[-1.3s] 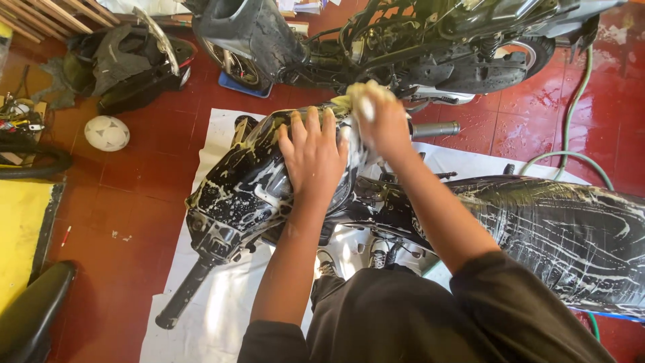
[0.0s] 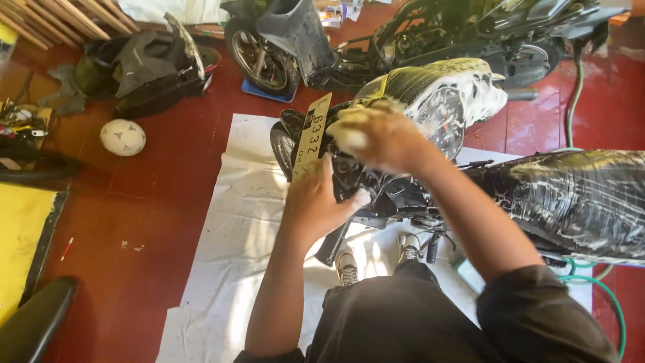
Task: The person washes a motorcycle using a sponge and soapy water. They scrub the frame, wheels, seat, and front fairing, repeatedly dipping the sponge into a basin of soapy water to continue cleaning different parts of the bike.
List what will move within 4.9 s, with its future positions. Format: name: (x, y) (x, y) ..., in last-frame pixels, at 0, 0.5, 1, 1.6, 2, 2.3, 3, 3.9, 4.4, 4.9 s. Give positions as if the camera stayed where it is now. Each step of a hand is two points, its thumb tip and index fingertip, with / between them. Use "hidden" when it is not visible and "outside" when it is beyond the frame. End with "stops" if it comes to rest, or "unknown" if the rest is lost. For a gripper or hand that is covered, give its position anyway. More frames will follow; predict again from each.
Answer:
soapy yellow sponge: (355, 126) (379, 154) (411, 206) (430, 207) (421, 215) (426, 232) (401, 256) (398, 300) (403, 286) (414, 280)
motorcycle handlebar with black headlight cowl: (413, 121) (403, 122) (396, 130) (392, 151) (394, 145) (387, 152) (385, 152) (378, 164) (384, 176) (377, 166)
left hand: (358, 192)/(330, 154) (382, 214)/(354, 173) (428, 235)/(397, 213) (436, 248)/(401, 213) (433, 259)/(407, 250) (417, 255)/(394, 232) (376, 238)/(389, 242) (382, 249)/(406, 252) (388, 258)/(407, 260) (393, 260)/(404, 260)
right hand: (349, 141)/(338, 116) (384, 175)/(359, 148) (399, 213)/(397, 203) (416, 223)/(415, 213) (418, 222)/(421, 200) (428, 237)/(424, 224) (399, 267)/(394, 260) (385, 309)/(384, 301) (396, 303)/(399, 286) (409, 298)/(415, 281)

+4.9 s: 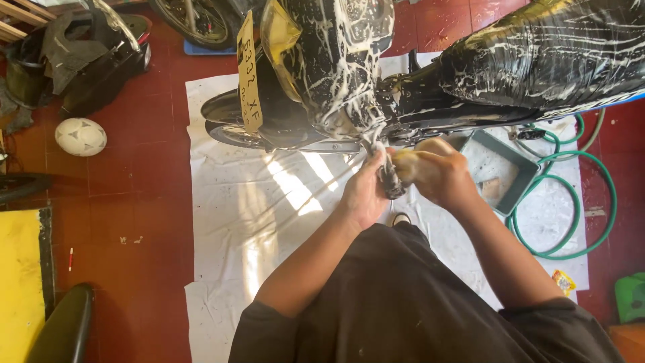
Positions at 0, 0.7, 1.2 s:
soapy yellow sponge: (409, 164) (399, 127) (395, 104)
motorcycle handlebar with black headlight cowl: (337, 56) (328, 22) (336, 11)
left hand: (382, 149)/(394, 149) (370, 141)/(361, 129) (371, 109)/(378, 106)
right hand: (409, 185)/(410, 164) (396, 144)/(390, 125) (402, 125)/(399, 99)

